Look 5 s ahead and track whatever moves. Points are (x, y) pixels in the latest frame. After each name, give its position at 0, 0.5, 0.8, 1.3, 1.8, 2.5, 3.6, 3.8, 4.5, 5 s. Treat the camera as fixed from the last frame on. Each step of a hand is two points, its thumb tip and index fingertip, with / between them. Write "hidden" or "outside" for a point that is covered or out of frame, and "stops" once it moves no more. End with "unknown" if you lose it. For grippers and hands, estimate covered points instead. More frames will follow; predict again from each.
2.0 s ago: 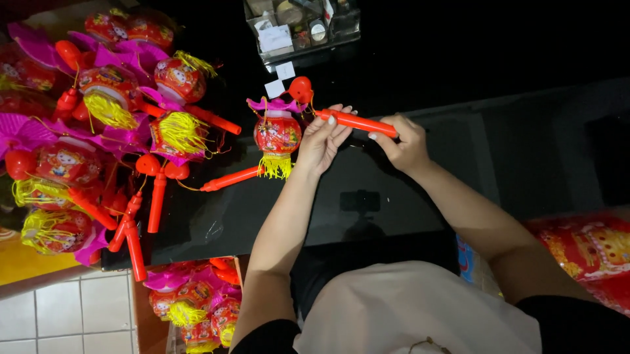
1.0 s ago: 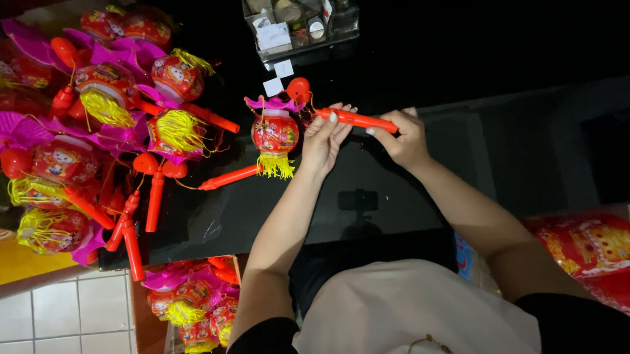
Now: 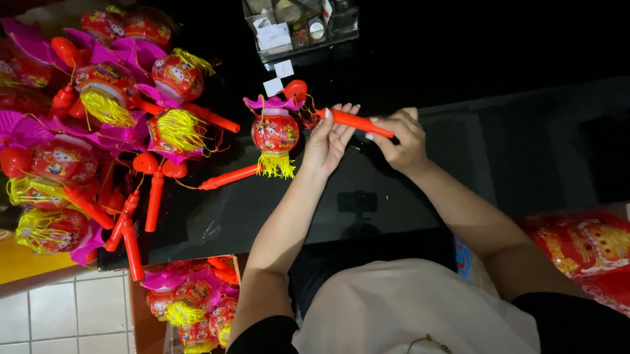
red plastic lantern handle tube: (362, 124) (357, 135) (361, 130) (339, 164) (339, 111) (337, 137) (347, 91) (349, 89) (365, 132) (360, 129)
blue and white battery: hidden hidden hidden (324, 128) (329, 148) (325, 126) hidden hidden (352, 78) (352, 78)
left hand: (330, 112)/(340, 104) (326, 109)/(344, 116) (328, 110)/(343, 110) (314, 110)/(331, 107) (322, 107)/(343, 110) (314, 111)/(326, 110) (317, 103)/(322, 101) (318, 103)/(321, 101) (324, 106)/(330, 104) (329, 109)/(333, 107)
right hand: (367, 130)/(371, 121) (362, 142)/(361, 138) (363, 139)/(366, 127) (341, 175)/(336, 175) (335, 102)/(337, 92) (329, 141)/(326, 120) (348, 93)/(345, 80) (344, 98)/(346, 72) (361, 139)/(362, 133) (360, 131)/(367, 126)

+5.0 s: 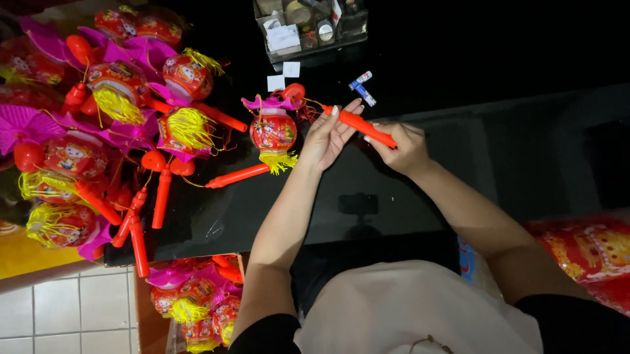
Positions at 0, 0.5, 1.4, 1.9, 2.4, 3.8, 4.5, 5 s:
left hand: (338, 110)/(342, 108) (339, 115)/(344, 102) (344, 116)/(345, 103) (346, 119)/(345, 100) (346, 119)/(343, 101) (348, 121)/(343, 103) (352, 123)/(345, 106) (353, 123)/(345, 104)

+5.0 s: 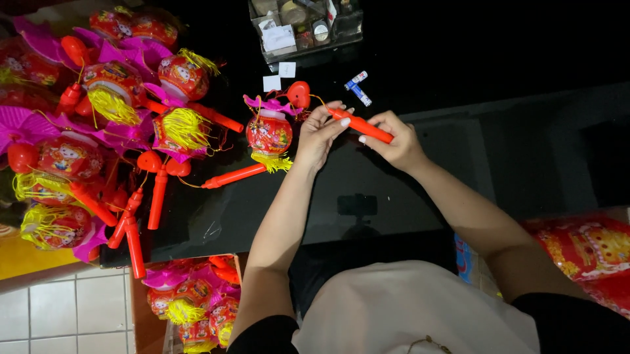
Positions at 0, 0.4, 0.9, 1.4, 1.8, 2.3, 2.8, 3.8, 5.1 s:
right hand: (363, 139)/(367, 126) (371, 123)/(374, 148) (371, 131)/(362, 133) (367, 136)/(364, 127) (369, 131)/(362, 132) (363, 136)/(363, 127) (366, 137)/(364, 135) (366, 138)/(366, 133) (366, 132)/(365, 136)

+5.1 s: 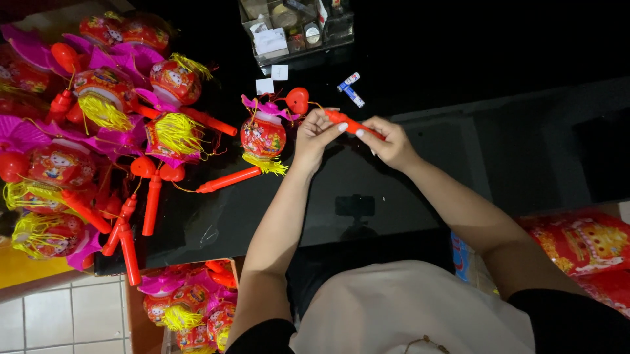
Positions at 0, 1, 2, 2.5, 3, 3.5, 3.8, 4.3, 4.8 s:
red toy lantern with pink top and yellow tassel: (263, 137) (263, 137) (281, 131) (320, 134) (324, 139) (328, 140) (336, 165) (348, 200) (331, 192)
red plastic lantern handle tube: (360, 129) (360, 130) (380, 140) (383, 135) (381, 138) (379, 139) (374, 155) (374, 175) (365, 197)
left hand: (346, 126)/(337, 112) (345, 123)/(339, 112) (300, 143)/(268, 108) (311, 148)/(313, 117) (318, 154)/(316, 117) (319, 153)/(311, 119) (345, 186)/(328, 141) (343, 213)/(348, 202) (310, 194)/(323, 183)
right hand: (358, 134)/(357, 137) (358, 135)/(353, 132) (371, 130)/(366, 127) (380, 121)/(368, 118) (376, 122)/(365, 120) (371, 129)/(361, 120) (370, 156)/(369, 140) (394, 217)/(377, 193) (352, 171)/(349, 164)

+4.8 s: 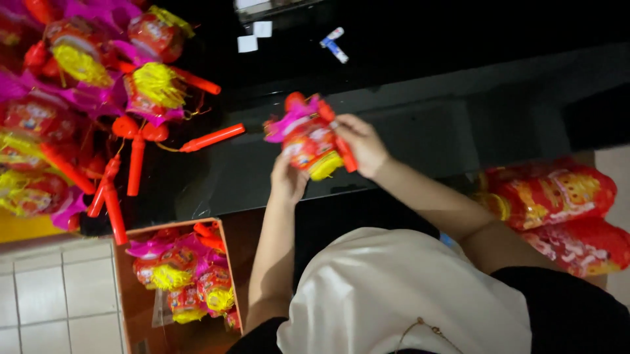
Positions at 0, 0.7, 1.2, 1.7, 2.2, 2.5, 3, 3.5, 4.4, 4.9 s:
red toy lantern with pink top and yellow tassel: (309, 143) (175, 301) (169, 295) (172, 287) stops
red plastic lantern handle tube: (343, 146) hidden hidden hidden (183, 313) stops
red toy lantern with pink top and yellow tassel: (155, 90) (155, 90) (155, 90) (155, 90) (155, 90) (132, 85) (218, 72) (278, 53) (292, 72) (260, 67)
left hand: (290, 149)/(304, 140) (165, 291)/(155, 289) (155, 294)/(151, 293) (160, 234)/(138, 267) (185, 93)/(127, 64) (156, 87)/(96, 73) (243, 110)/(168, 68) (250, 58)/(288, 53) (285, 88)/(293, 63) (232, 64)/(264, 51)
right hand: (331, 126)/(329, 120) (216, 216)/(209, 207) (303, 53)/(302, 45) (300, 63)/(305, 37) (298, 68)/(304, 44) (300, 62)/(308, 37) (299, 109)/(307, 23) (315, 51)/(312, 25) (333, 51)/(313, 29) (337, 62)/(325, 55)

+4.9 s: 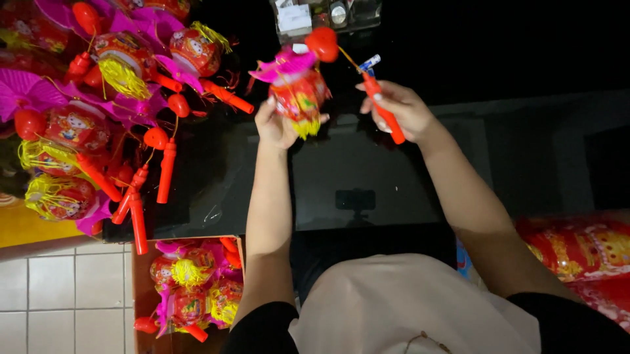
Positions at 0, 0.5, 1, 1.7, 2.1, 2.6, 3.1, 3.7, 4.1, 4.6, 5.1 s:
red toy lantern with pink top and yellow tassel: (298, 95) (317, 109) (319, 105) (323, 117) (323, 110) (335, 113) (358, 147) (352, 139) (337, 129) (283, 117) (280, 114)
left hand: (272, 92)/(304, 80) (293, 100)/(316, 95) (294, 102)/(319, 102) (302, 117)/(319, 97) (302, 114)/(318, 87) (337, 138)/(337, 102) (355, 156)/(367, 167) (324, 133)/(361, 121) (308, 112)/(349, 110) (294, 108)/(253, 97) (373, 93)/(380, 76)
right hand: (376, 96)/(363, 86) (366, 108)/(354, 99) (368, 101)/(360, 95) (375, 91)/(370, 93) (370, 100)/(370, 95) (362, 123)/(366, 106) (395, 153)/(392, 149) (396, 128)/(388, 113) (395, 108)/(372, 104) (384, 93)/(371, 107) (385, 100)/(378, 110)

